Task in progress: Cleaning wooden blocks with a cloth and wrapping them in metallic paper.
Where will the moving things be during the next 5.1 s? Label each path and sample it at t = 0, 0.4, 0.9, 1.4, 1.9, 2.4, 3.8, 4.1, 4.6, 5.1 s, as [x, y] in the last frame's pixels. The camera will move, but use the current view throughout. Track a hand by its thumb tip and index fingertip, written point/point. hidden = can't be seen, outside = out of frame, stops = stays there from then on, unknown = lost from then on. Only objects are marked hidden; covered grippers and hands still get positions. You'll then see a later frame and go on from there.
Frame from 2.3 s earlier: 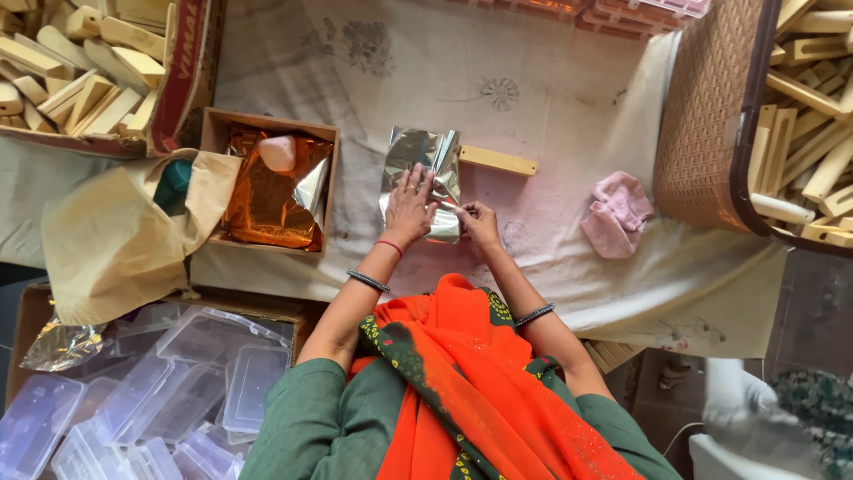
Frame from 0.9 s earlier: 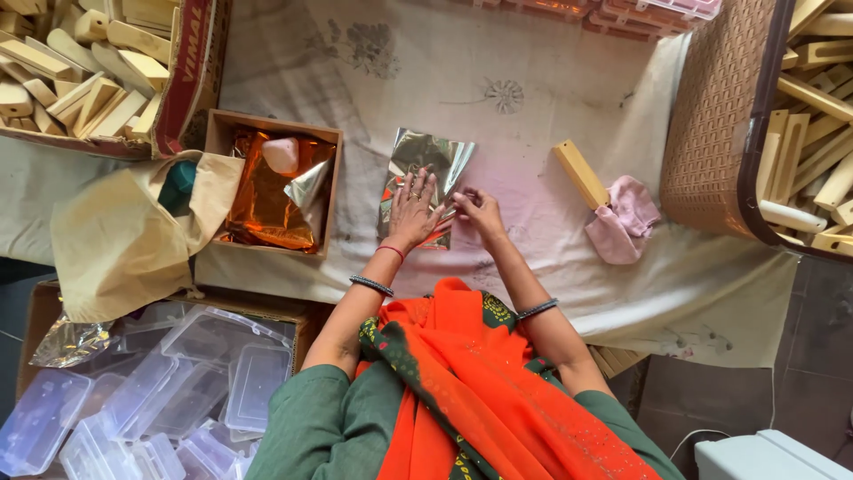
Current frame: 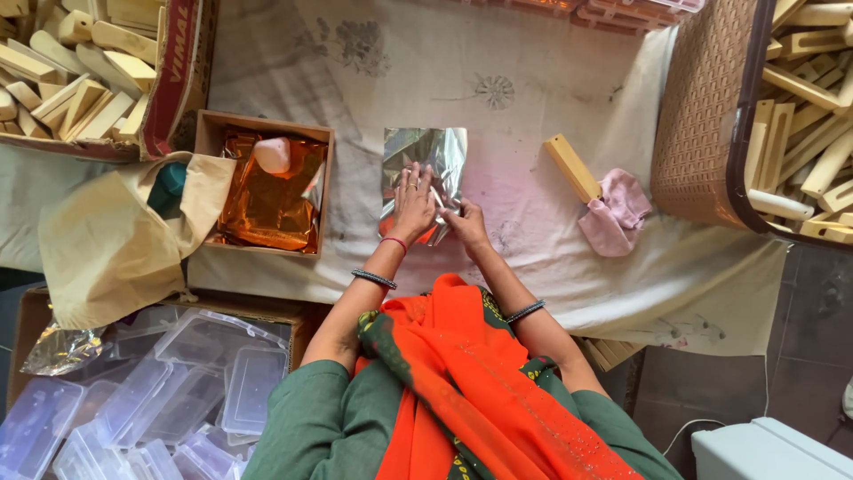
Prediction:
orange and silver foil sheet: [425, 180] [461, 180] [462, 179] [464, 179] [460, 174] [462, 174] [465, 183] [461, 183] [462, 183] [463, 175]
wooden block: [572, 168] [572, 168] [572, 168] [572, 168] [561, 149] [561, 152] [461, 147] stops
left hand: [432, 194]/[429, 166] [462, 207]/[460, 173] [474, 212]/[471, 175] [483, 230]/[477, 176] [478, 229]/[472, 175] [479, 232]/[474, 176] [482, 232]/[476, 174] [482, 230]/[475, 175] [481, 231]/[473, 175] [478, 229]/[479, 179]
right hand: [441, 209]/[442, 203] [485, 211]/[490, 219] [477, 222]/[486, 215] [555, 187]/[564, 174] [560, 165]/[573, 148] [561, 170]/[573, 149] [470, 157]/[468, 135] [478, 133]/[491, 120] [465, 161]/[463, 139] [472, 157]/[463, 140]

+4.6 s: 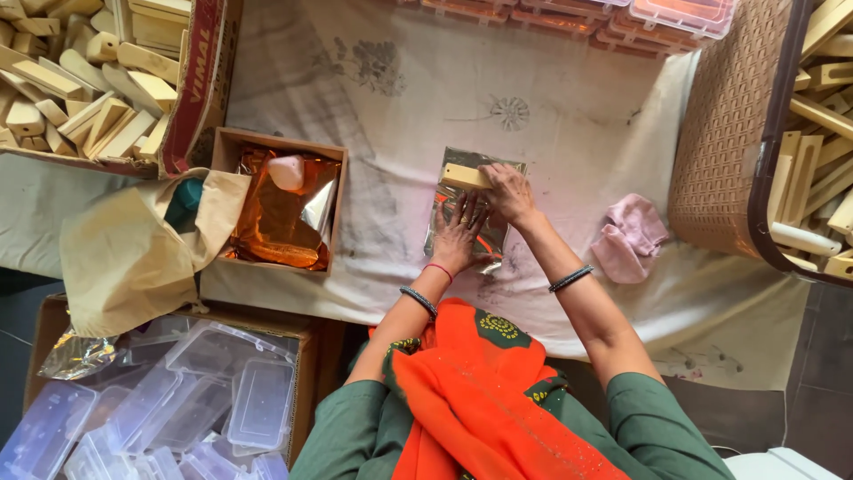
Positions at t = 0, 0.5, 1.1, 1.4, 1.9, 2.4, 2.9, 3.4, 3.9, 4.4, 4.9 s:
orange and silver foil sheet: [477, 211] [479, 203] [474, 210] [474, 212] [471, 216] [472, 222] [471, 227] [475, 232] stops
wooden block: [475, 179] [476, 180] [477, 180] [479, 182] [479, 182] [478, 187] [477, 191] [481, 190] [480, 192] [481, 192] [488, 198]
left hand: [495, 260]/[489, 204] [491, 258]/[495, 208] [488, 258]/[491, 215] [490, 259]/[491, 216] [490, 260]/[492, 216] [490, 261]/[492, 218] [470, 219]/[467, 213] [470, 192]/[476, 182] [466, 197]/[471, 177] [469, 195]/[474, 158] [465, 191]/[475, 180]
right hand: [481, 190]/[480, 168] [488, 186]/[480, 169] [486, 169]/[490, 158] [498, 165]/[508, 151] [501, 165]/[503, 155] [498, 179]/[500, 177] [489, 201]/[492, 196] [490, 201]/[492, 181] [492, 202]/[491, 183] [493, 200]/[494, 195] [512, 199]/[523, 180]

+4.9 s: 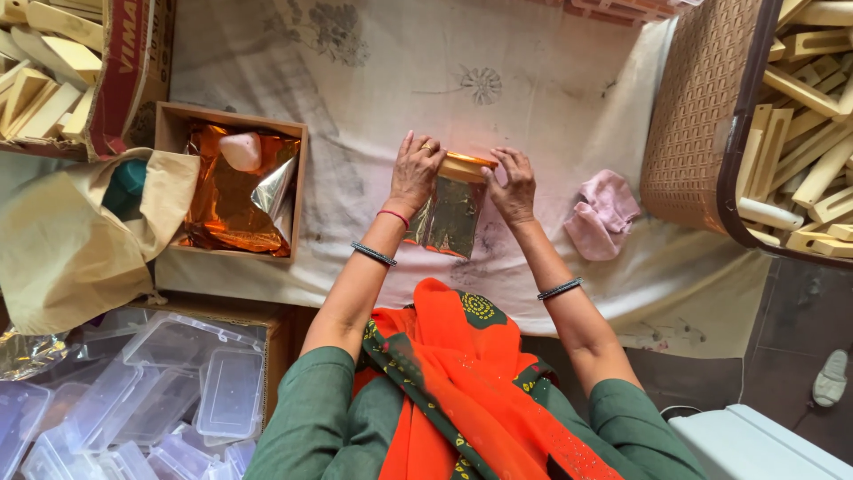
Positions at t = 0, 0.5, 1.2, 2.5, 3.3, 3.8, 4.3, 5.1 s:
orange and silver foil sheet: [449, 205] [450, 203] [450, 199] [441, 193] [445, 201] [455, 198] [447, 192] [445, 187]
wooden block: [458, 171] [457, 167] [459, 170] [442, 162] [448, 168] [458, 171] [447, 170] [441, 169]
left hand: [434, 164]/[445, 152] [438, 163]/[445, 154] [435, 166]/[442, 154] [434, 232]/[437, 210] [440, 173]/[438, 151] [434, 174]/[437, 150] [423, 170]/[435, 151] [431, 153]/[432, 174]
right hand: [483, 171]/[493, 151] [471, 173]/[472, 156] [470, 144]/[473, 138] [461, 174]/[463, 166] [456, 179]/[463, 172] [476, 185]/[486, 159] [465, 184]/[463, 164] [463, 185]/[462, 172]

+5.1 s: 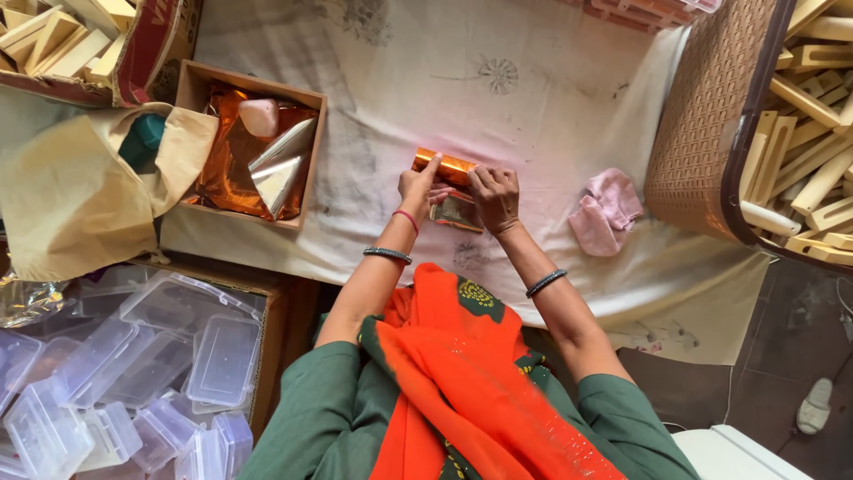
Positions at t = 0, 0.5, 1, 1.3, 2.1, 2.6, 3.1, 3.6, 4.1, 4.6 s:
orange and silver foil sheet: [452, 187] [449, 188] [447, 194] [443, 199] [450, 192] [450, 196] [444, 194] [442, 204] [439, 206] [435, 212]
wooden block: [449, 169] [447, 168] [445, 177] [444, 178] [450, 184] [450, 191] [444, 192] [442, 201] [439, 206] [435, 212]
left hand: [440, 153]/[439, 175] [437, 160]/[437, 171] [443, 195]/[438, 198] [442, 240]/[440, 236] [436, 181]/[440, 176] [437, 193]/[436, 179] [429, 196]/[429, 181] [427, 209]/[427, 186] [425, 212]/[423, 200] [408, 226]/[400, 206]
right hand: [471, 185]/[470, 172] [462, 193]/[465, 178] [466, 190]/[468, 170] [465, 192]/[469, 173] [459, 196]/[467, 182] [463, 206]/[463, 181] [453, 208]/[461, 187] [456, 215]/[459, 189] [453, 221]/[453, 201] [457, 230]/[458, 204]

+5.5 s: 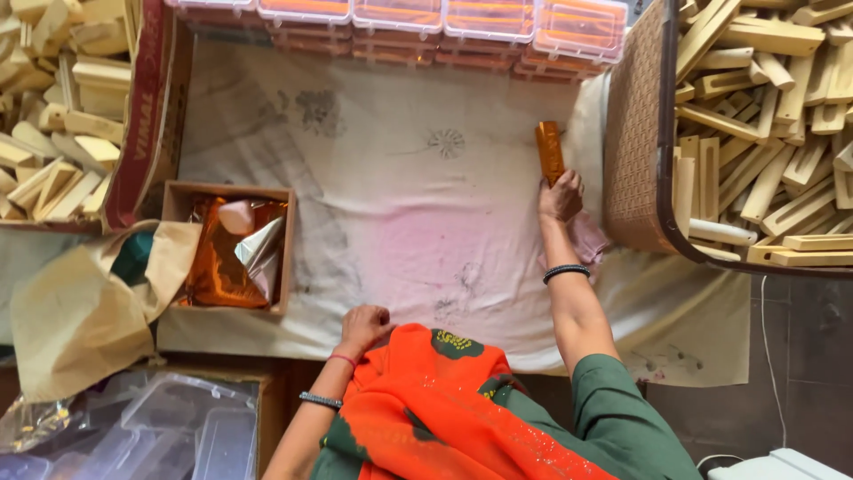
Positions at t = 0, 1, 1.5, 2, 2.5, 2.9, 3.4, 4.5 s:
orange and silver foil sheet: [549, 153] [566, 164] stops
wooden block: [549, 153] [566, 164] stops
pink cloth: [588, 237] [564, 297] [559, 291] stops
wooden block: hidden hidden hidden [790, 96] [790, 96] [763, 136] [784, 153] [775, 133]
left hand: [395, 325]/[384, 324] [410, 269]/[411, 285] [404, 264]/[405, 281] [405, 265]/[406, 283] [405, 263]/[405, 284] [406, 262]/[406, 282] stops
right hand: [544, 175]/[565, 172] [513, 293]/[533, 268] [678, 172]/[701, 156] [749, 125]/[790, 109] [735, 152]/[787, 110] [767, 165]/[773, 149] [821, 175]/[821, 171] [767, 138]/[788, 128]

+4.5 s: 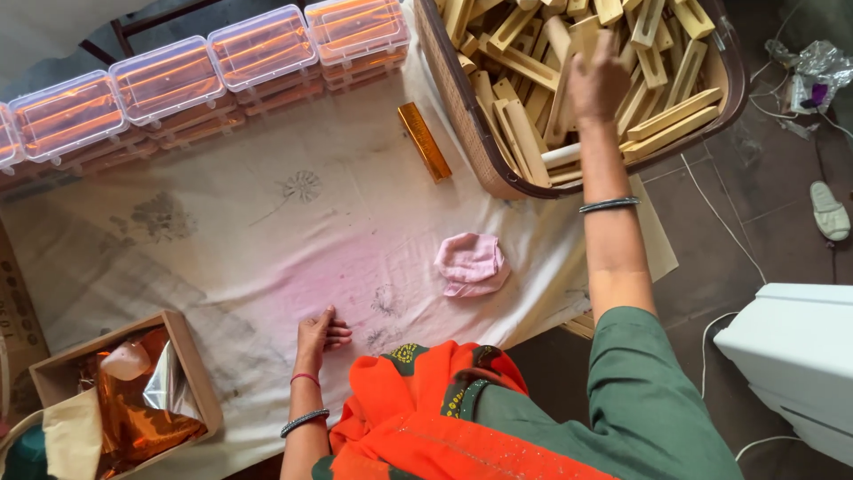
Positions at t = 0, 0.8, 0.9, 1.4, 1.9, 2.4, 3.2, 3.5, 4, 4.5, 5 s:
pink cloth: [471, 264] [471, 264] [471, 264] [471, 264] [471, 264] [453, 316] [310, 360] [312, 385] [273, 371] [268, 405] [304, 313]
slotted wooden block: hidden hidden hidden [420, 244] [339, 317] [328, 311] [326, 325] [321, 315] [309, 315] [297, 332] [309, 319]
wooden block: [584, 43] [535, 65] [533, 69] [433, 230] [374, 268] [388, 272] stops
left hand: [331, 305]/[341, 323] [332, 306]/[345, 325] [334, 306]/[346, 325] [342, 296]/[363, 293] [320, 311]/[345, 318] [302, 311]/[333, 315] [302, 322]/[336, 327] [301, 315]/[335, 324] [280, 328]/[324, 321] [260, 342]/[303, 324] [302, 336]/[320, 316]
right hand: [584, 48]/[596, 31] [543, 62]/[518, 58] [530, 67]/[516, 51] [433, 212]/[419, 192] [361, 243]/[381, 221] [459, 317]/[458, 299] [327, 340]/[320, 323] [336, 359]/[321, 350] [302, 355]/[294, 337] [297, 379]/[291, 359] [323, 301]/[325, 279]

